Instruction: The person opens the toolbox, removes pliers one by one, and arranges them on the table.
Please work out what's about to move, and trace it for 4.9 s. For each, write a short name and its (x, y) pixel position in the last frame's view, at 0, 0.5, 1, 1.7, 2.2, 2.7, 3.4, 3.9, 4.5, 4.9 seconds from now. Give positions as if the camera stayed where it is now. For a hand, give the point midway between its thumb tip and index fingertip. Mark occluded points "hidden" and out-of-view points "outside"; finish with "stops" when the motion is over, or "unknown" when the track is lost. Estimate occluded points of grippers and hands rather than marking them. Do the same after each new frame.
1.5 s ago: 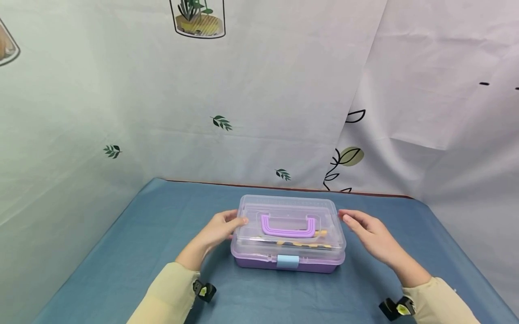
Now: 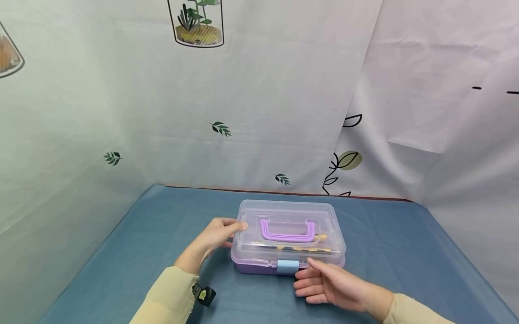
right hand: (300, 273) (295, 274) (291, 274) (293, 273) (291, 283) (292, 287) (293, 290) (299, 265) (321, 236) (328, 235)

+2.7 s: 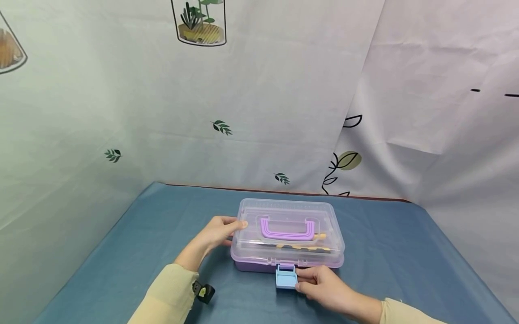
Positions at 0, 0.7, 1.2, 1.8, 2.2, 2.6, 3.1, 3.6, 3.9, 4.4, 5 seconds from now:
left hand: (238, 224) (238, 223) (235, 217) (236, 220) (238, 227) (237, 235) (236, 240) (237, 241) (236, 241) (237, 240) (237, 235)
right hand: (291, 285) (292, 287) (299, 263) (321, 235) (327, 234) (332, 237) (333, 242) (332, 242) (331, 242) stops

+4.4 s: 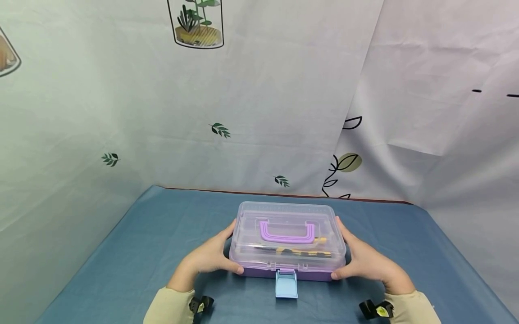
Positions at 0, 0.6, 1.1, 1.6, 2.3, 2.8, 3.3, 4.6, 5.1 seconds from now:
purple toolbox with clear lid: (287, 240) (288, 239) (288, 238) (288, 237) (288, 235) (288, 235) (288, 236) (287, 230) (287, 229)
left hand: (236, 244) (236, 239) (234, 234) (234, 227) (233, 223) (233, 219) (234, 215) (236, 197) (237, 192)
right hand: (332, 245) (332, 241) (335, 238) (339, 234) (339, 227) (340, 223) (340, 218) (339, 206) (338, 201)

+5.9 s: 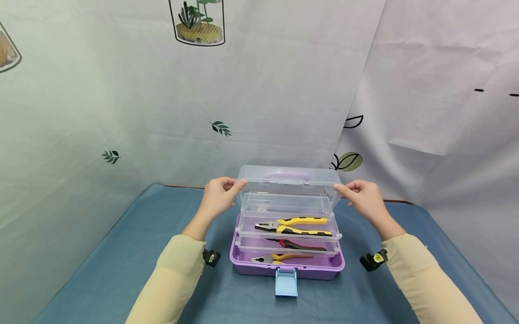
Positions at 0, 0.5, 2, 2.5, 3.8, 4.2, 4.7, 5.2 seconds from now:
left hand: (239, 184) (238, 180) (236, 173) (234, 172) (231, 183) (230, 186) stops
right hand: (337, 192) (337, 189) (333, 180) (331, 179) (326, 183) (326, 187) stops

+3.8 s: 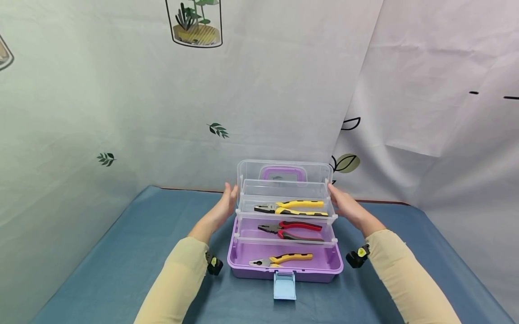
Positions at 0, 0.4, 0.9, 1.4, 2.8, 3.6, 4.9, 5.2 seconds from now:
left hand: (228, 185) (227, 188) (227, 189) (228, 191) (227, 199) (229, 197) (232, 213) (229, 219)
right hand: (324, 185) (324, 189) (325, 190) (325, 190) (324, 202) (321, 201) (321, 195) (317, 195)

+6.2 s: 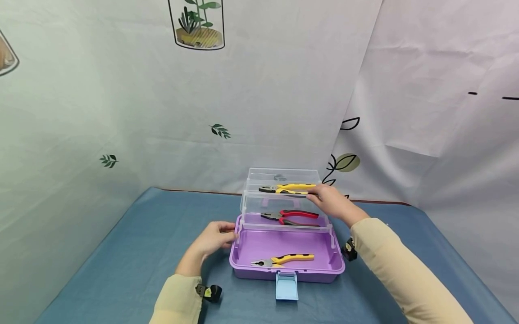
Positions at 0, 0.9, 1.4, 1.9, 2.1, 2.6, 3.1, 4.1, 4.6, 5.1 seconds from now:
large yellow and black pliers: (287, 189) (288, 188) (288, 187) (288, 189) (288, 188) (289, 187) (289, 187) (297, 187) (304, 188) (310, 191)
right hand: (304, 198) (303, 193) (299, 189) (297, 190) (296, 190) (295, 193) (295, 192) (306, 194) (314, 196) (321, 199)

